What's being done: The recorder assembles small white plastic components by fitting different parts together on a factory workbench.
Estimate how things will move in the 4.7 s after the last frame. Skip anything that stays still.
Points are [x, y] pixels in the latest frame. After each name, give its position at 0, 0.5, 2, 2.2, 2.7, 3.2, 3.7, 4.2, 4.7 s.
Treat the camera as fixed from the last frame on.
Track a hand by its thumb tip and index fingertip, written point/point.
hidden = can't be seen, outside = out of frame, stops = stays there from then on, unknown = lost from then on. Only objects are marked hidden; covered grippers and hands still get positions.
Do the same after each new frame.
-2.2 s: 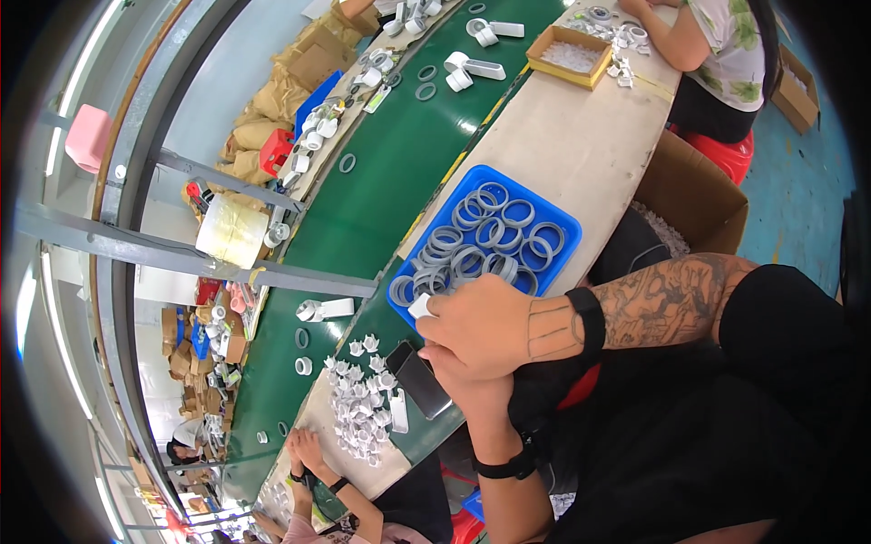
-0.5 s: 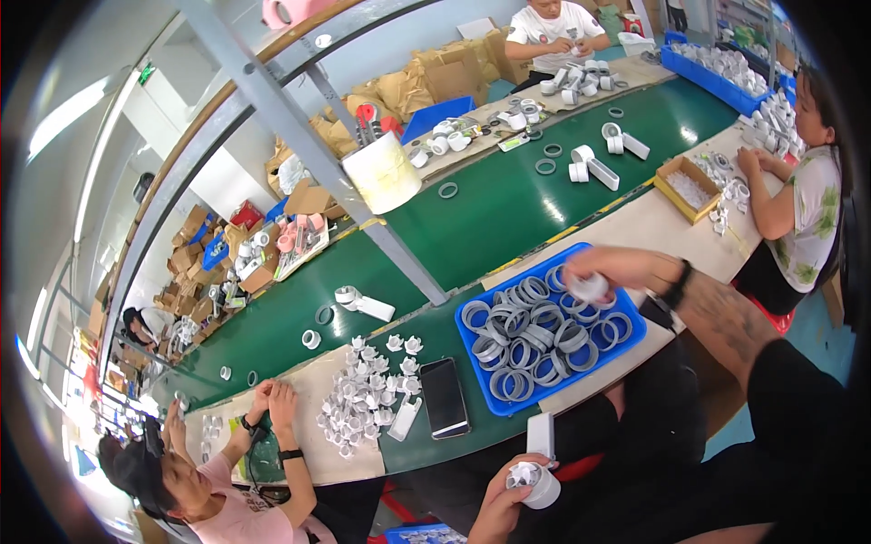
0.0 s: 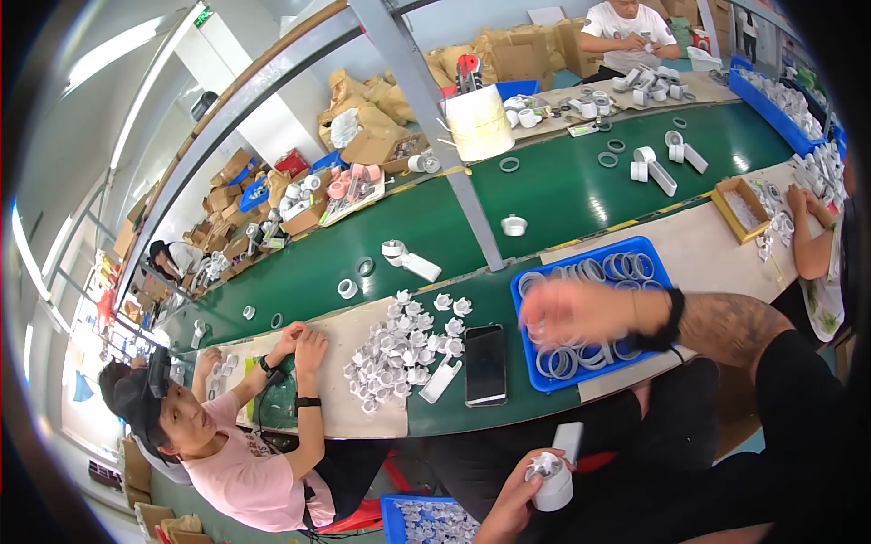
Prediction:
white handheld fan body: [555, 476] [581, 483] [455, 300] [461, 245] [473, 239] [490, 239] stops
left hand: [540, 474]/[558, 449] [598, 485]/[607, 452] [476, 320]/[452, 299] [475, 258]/[453, 244] [470, 244]/[443, 234] [476, 339]/[493, 309] [540, 410]/[553, 393] [533, 375]/[576, 351] [602, 383]/[608, 356]
right hand: [545, 347]/[528, 326] [618, 477]/[579, 475] [700, 318]/[702, 320] [703, 316]/[706, 316] [704, 319]/[707, 315] [700, 319]/[703, 319] [741, 358]/[739, 357] [720, 362]/[721, 354] [628, 397]/[631, 394]

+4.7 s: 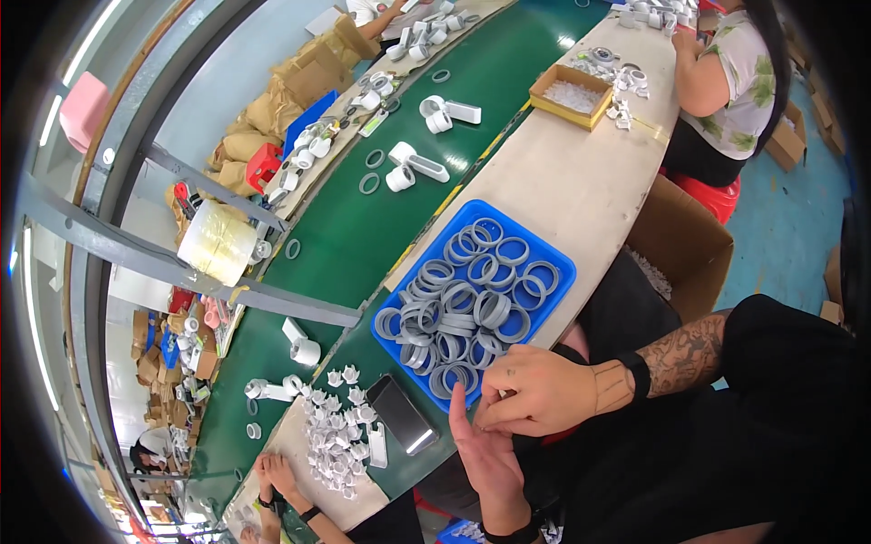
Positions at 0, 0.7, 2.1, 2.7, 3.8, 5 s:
white handheld fan body: [415, 160] [415, 160] [415, 160] [415, 160] [378, 220] [445, 442]
white round plastic collar: [400, 178] [400, 178] [400, 178] [400, 178] [342, 222] [454, 402]
left hand: [453, 441]/[466, 388] [517, 413]/[512, 414] [517, 429]/[518, 429] [460, 393]/[425, 393] [459, 401]/[412, 402] [493, 432]/[434, 402]
right hand: [499, 431]/[502, 425] [528, 415]/[532, 409] [531, 425]/[537, 416] [533, 372]/[530, 367] [371, 241]/[328, 209] [460, 438]/[443, 392]

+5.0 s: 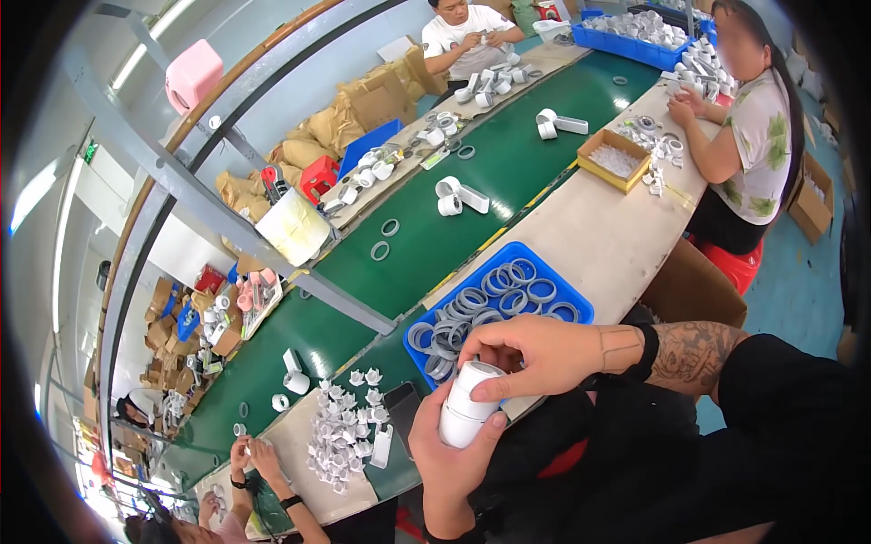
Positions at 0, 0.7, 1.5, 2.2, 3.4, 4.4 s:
white handheld fan body: [463, 419] [420, 330] [426, 342] [461, 387] [469, 387] [458, 421]
white round plastic collar: [478, 385] [465, 356] [461, 348] [491, 401] [515, 411] [469, 409]
left hand: [504, 416]/[459, 387] [499, 371]/[455, 335] [496, 356]/[468, 339] [521, 414]/[490, 391] [532, 425]/[515, 408] [503, 434]/[479, 400]
right hand: [480, 404]/[472, 373] [444, 369]/[459, 347] [448, 355]/[464, 332] [481, 430]/[506, 391] [502, 443]/[526, 413] [464, 414]/[466, 398]

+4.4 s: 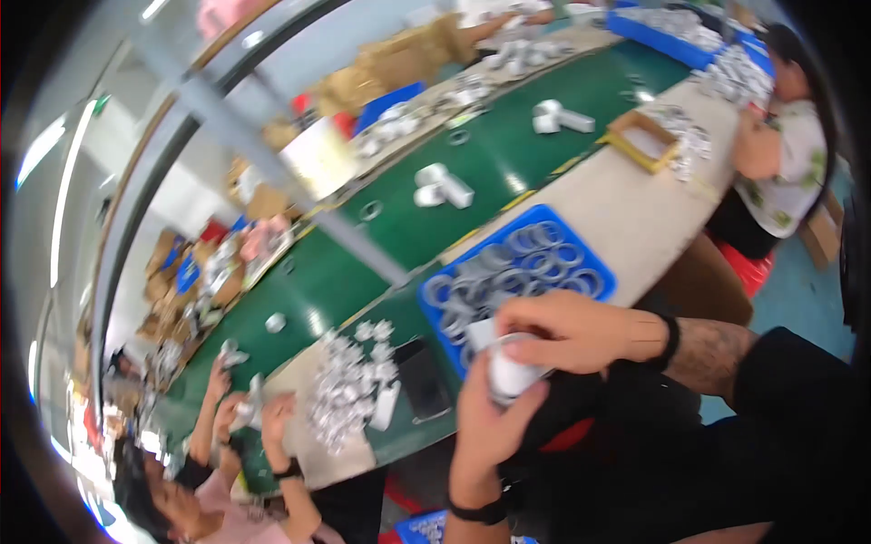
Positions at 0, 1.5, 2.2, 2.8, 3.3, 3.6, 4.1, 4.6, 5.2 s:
white handheld fan body: [501, 367] [443, 302] [417, 305] [428, 316] [442, 320] [359, 404] [355, 412] [346, 409] [357, 401]
white round plastic collar: [516, 354] hidden hidden hidden [474, 350] [505, 238] [452, 195] [458, 219] [458, 219]
white handheld fan body: [445, 182] [445, 182] [445, 182] [445, 182] [445, 182] [445, 182] [445, 182] [322, 252] [517, 176]
white round plastic collar: [427, 196] [427, 196] [427, 196] [427, 196] [427, 196] [427, 196] [427, 196] [326, 254] [512, 187]
left hand: [545, 386]/[521, 348] [525, 326]/[484, 295] [498, 304]/[461, 287] [505, 327]/[482, 316] [503, 356]/[479, 339] [403, 400]/[375, 398] [393, 408]/[361, 407] [387, 406]/[355, 404] [391, 395]/[361, 400]
right hand: [514, 357]/[513, 342] [480, 321]/[495, 298] [457, 293]/[472, 286] [469, 315]/[473, 307] [478, 322]/[485, 318] [496, 229]/[504, 233] [472, 212]/[470, 193] [382, 242]/[369, 227] [535, 206]/[508, 179]

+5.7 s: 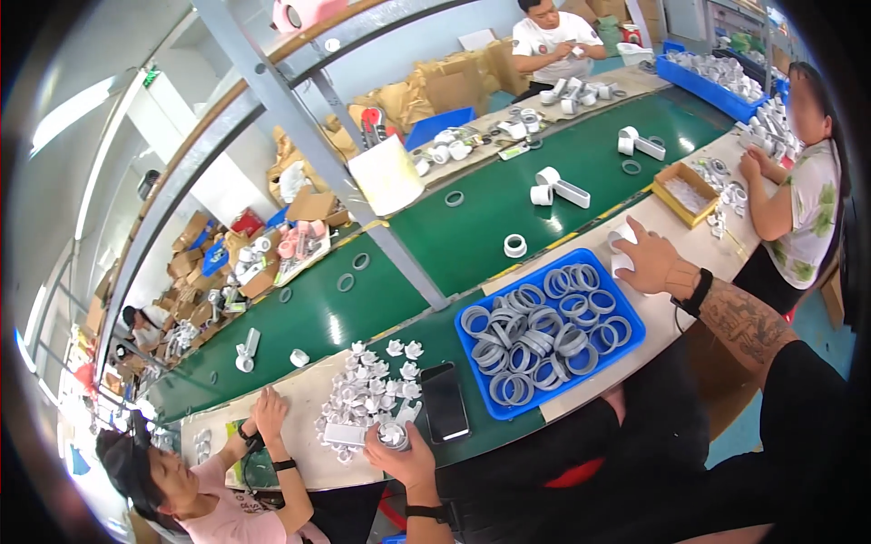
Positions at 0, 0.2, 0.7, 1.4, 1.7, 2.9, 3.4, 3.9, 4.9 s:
white handheld fan body: [374, 435] [412, 452] [563, 494] [573, 523] [569, 521] [370, 327] [337, 309] stops
white handheld fan body: [562, 186] [562, 186] [562, 186] [562, 186] [562, 186] [562, 186] [562, 186] [562, 186] [520, 245]
white round plastic collar: [542, 194] [542, 194] [542, 194] [542, 194] [542, 194] [542, 194] [542, 194] [542, 194] [491, 229]
left hand: [412, 431]/[381, 429] [464, 454]/[428, 445] [599, 511]/[595, 486] outside/[592, 511] outside/[591, 518] [421, 319]/[402, 310] [410, 370]/[396, 369] [431, 411]/[409, 414] [417, 424]/[400, 423]
right hand: [628, 281]/[621, 253] [567, 394]/[555, 360] [568, 511]/[567, 486] [585, 538]/[541, 540] [583, 534]/[561, 538] [715, 389]/[709, 402] [707, 377]/[701, 384] [608, 294]/[601, 294] [533, 260]/[492, 202]

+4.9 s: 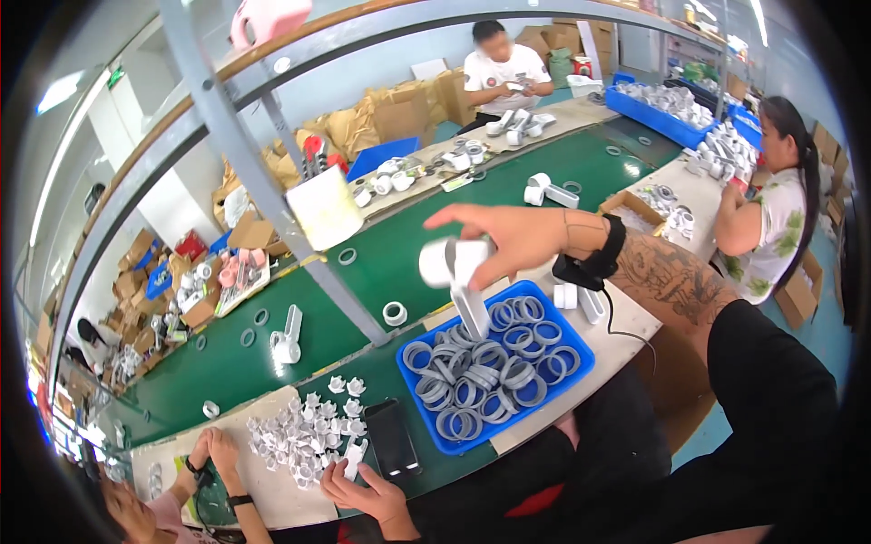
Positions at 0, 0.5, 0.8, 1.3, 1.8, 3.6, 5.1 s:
white handheld fan body: [467, 279] [526, 430] [502, 439] [509, 439] [490, 345] [431, 373] [335, 475]
white round plastic collar: [435, 262] [533, 397] [515, 411] [519, 410] hidden hidden [364, 298]
left hand: [369, 465]/[351, 464] [538, 430]/[490, 403] [544, 434]/[496, 397] [536, 428]/[503, 393] [531, 404]/[501, 375] [506, 406]/[479, 385] [374, 467]/[346, 471]
right hand: [483, 296]/[438, 236] [529, 374]/[527, 378] [512, 399]/[515, 392] [512, 427]/[504, 404] [467, 424]/[479, 377] [435, 413]/[461, 405] [392, 450]/[378, 444]

